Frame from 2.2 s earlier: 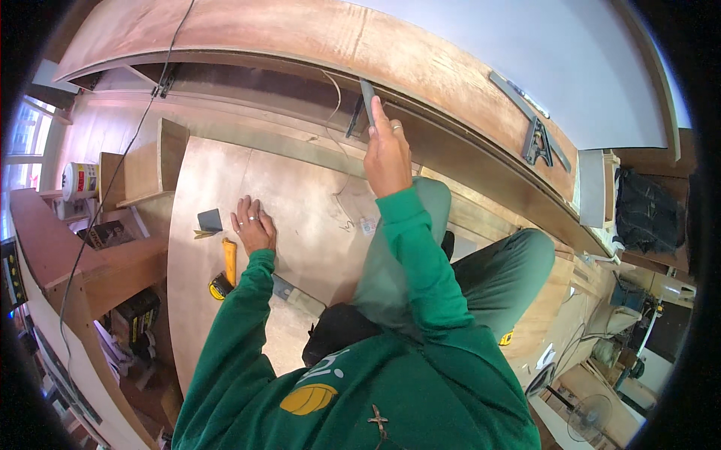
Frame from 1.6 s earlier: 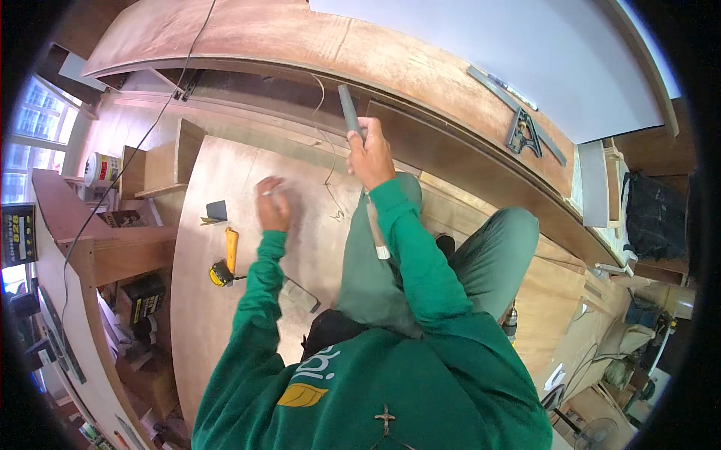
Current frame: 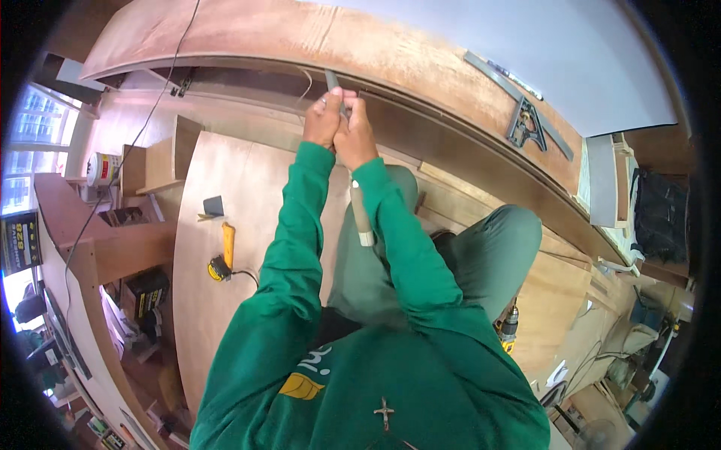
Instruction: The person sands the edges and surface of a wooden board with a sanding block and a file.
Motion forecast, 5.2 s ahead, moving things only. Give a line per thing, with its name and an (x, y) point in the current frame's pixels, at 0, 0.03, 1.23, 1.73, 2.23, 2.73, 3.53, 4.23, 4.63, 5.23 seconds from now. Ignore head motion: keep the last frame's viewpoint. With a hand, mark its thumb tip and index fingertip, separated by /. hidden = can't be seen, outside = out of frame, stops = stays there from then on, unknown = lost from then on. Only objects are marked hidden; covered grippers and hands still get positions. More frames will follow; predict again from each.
metal file with wooden handle: (346, 141) (347, 142) (377, 155) (389, 157) (402, 162) (417, 173) (434, 185) (449, 193) (452, 188) (420, 175)
left hand: (341, 98)/(355, 105) (343, 102)/(356, 109) (376, 102)/(388, 111) (390, 105)/(401, 116) (406, 108)/(416, 119) (427, 124)/(435, 135) (450, 135)/(453, 145) (468, 153)/(469, 164) (475, 147)/(474, 159) (413, 152)/(418, 145)
right hand: (337, 116)/(345, 104) (339, 118)/(346, 107) (367, 126)/(375, 111) (383, 132)/(388, 115) (399, 135)/(401, 121) (417, 147)/(422, 134) (436, 159)/(441, 146) (455, 168)/(460, 155) (457, 164)/(464, 152) (429, 149)/(429, 142)

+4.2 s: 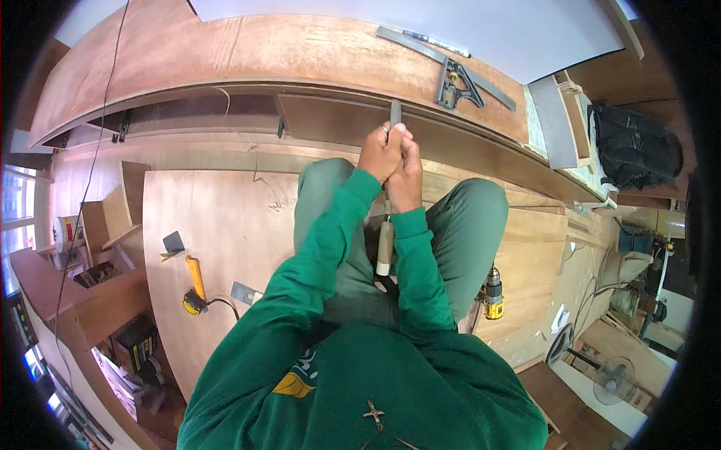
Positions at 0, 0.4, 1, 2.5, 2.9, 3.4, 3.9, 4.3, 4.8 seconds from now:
metal file with wooden handle: (391, 171) (393, 165) (355, 161) (316, 166) (303, 162) (295, 163) (284, 165) (277, 163) (272, 163)
left hand: (400, 126)/(405, 137) (407, 118)/(410, 130) (341, 140)/(347, 131) (309, 187)/(302, 185) (299, 181)/(294, 180) (292, 184)/(287, 181) (284, 187)/(281, 187) (278, 180)/(276, 185) (274, 182)/(271, 188)
right hand: (389, 144)/(392, 130) (392, 140)/(397, 126) (358, 132)/(358, 126) (344, 114)/(329, 123) (330, 113)/(316, 124) (316, 110)/(304, 123) (299, 115)/(290, 129) (288, 110)/(281, 124) (275, 107)/(270, 121)

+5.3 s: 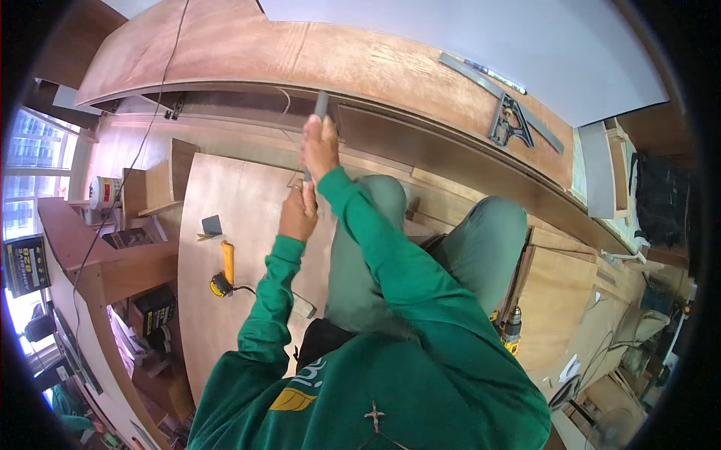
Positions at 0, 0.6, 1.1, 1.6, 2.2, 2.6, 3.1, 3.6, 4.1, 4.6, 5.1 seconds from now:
metal file with wooden handle: (309, 171) (292, 170) (282, 164) (284, 162) (292, 170) (301, 183) (312, 182) (323, 173) (289, 235) (285, 244) (294, 236)
left hand: (309, 184)/(308, 193) (294, 182)/(296, 193) (286, 175)/(290, 185) (288, 170)/(291, 181) (294, 180)/(297, 185) (304, 198)/(304, 201) (315, 195)/(312, 195) (326, 189)/(321, 191) (289, 258)/(292, 264) (286, 262)/(287, 264) (301, 253)/(296, 249)
right hand: (312, 117)/(308, 129) (291, 117)/(290, 129) (278, 111)/(280, 121) (283, 107)/(279, 118) (294, 116)/(291, 128) (301, 125)/(296, 140) (320, 124)/(314, 140) (338, 117)/(329, 130) (390, 140)/(409, 115) (392, 141)/(411, 111) (391, 146)/(396, 118)

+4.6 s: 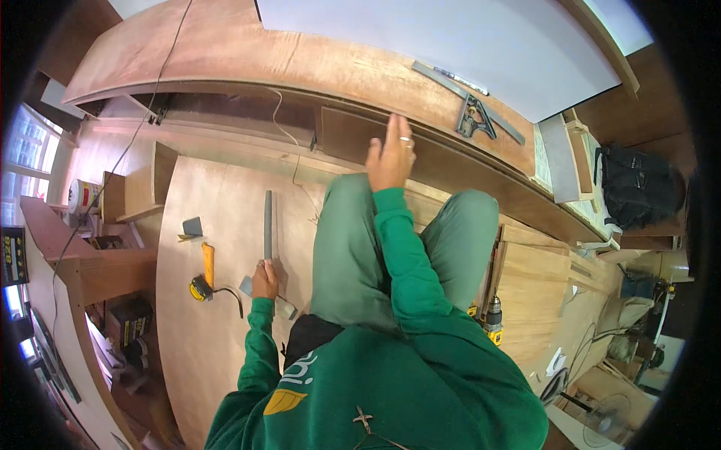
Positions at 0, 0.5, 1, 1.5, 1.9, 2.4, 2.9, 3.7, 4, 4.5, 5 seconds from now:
metal file with wooden handle: (268, 242) (277, 234) (303, 230) stops
gray sanding block: (191, 228) (191, 228) (191, 228) (259, 210) (331, 195) (396, 145) (412, 140) (429, 147) (398, 133) (399, 134) (374, 124)
left hand: (268, 261)/(268, 265) (283, 252)/(278, 249) (188, 243)/(181, 233) (252, 219)/(248, 215) (325, 205)/(322, 194) (281, 194)/(278, 183) (237, 218)/(235, 212) stops
right hand: (375, 141)/(394, 115) (376, 143)/(381, 119) (330, 171)/(326, 153) (280, 205)/(280, 181) (344, 199)/(346, 178) (409, 154)/(397, 137) (410, 155)/(411, 133) (425, 154)/(422, 135) (401, 143)/(395, 125) (402, 142)/(395, 123) (371, 132)/(361, 114)

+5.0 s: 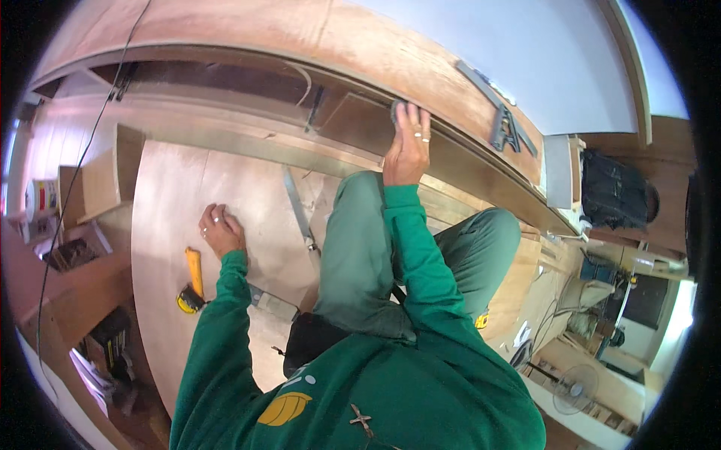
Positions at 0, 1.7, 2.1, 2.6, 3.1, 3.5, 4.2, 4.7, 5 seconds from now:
gray sanding block: (401, 116) (391, 110) (391, 113) (404, 119) (414, 125) (509, 189) (471, 172) (465, 153) (464, 157)
left hand: (225, 218)/(221, 209) (224, 217)/(220, 208) (223, 218)/(220, 208) (224, 213)/(223, 204) (221, 214)/(218, 205) (217, 212)/(218, 202) (404, 137)/(414, 108) (389, 134)/(400, 102) (343, 118)/(345, 82)
right hand: (397, 125)/(390, 103) (365, 114)/(360, 95) (397, 125)/(391, 104) (407, 127)/(404, 108) (420, 137)/(419, 119) (516, 195)/(515, 181) (495, 180)/(482, 164) (489, 160)/(477, 146) (489, 163)/(477, 150)

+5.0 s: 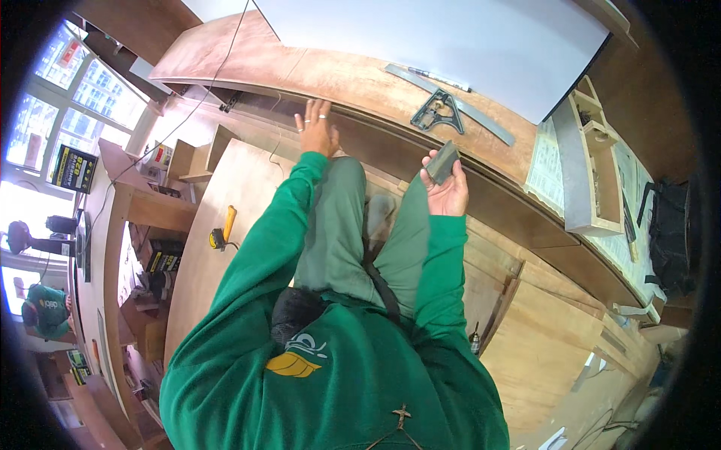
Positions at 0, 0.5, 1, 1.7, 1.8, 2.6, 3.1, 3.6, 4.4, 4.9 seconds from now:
gray sanding block: (442, 162) (410, 157) (341, 146) (361, 121) (363, 121) (321, 109) (323, 109) (310, 105) (319, 105) hidden
left hand: (332, 128)/(326, 101) (317, 121)/(310, 98) (334, 144)/(333, 139) (358, 121)/(365, 121) (360, 122)/(367, 122) (278, 157)/(282, 150) (269, 186)/(270, 183) (272, 185)/(271, 182) (275, 184)/(274, 181) (282, 187)/(279, 186)
right hand: (461, 163)/(445, 149) (427, 152)/(420, 145) (341, 139)/(344, 128) (369, 141)/(358, 122) (372, 143)/(359, 123) (330, 124)/(311, 109) (332, 122)/(312, 110) (318, 115)/(303, 107) (333, 116)/(311, 107) (337, 119)/(319, 110)

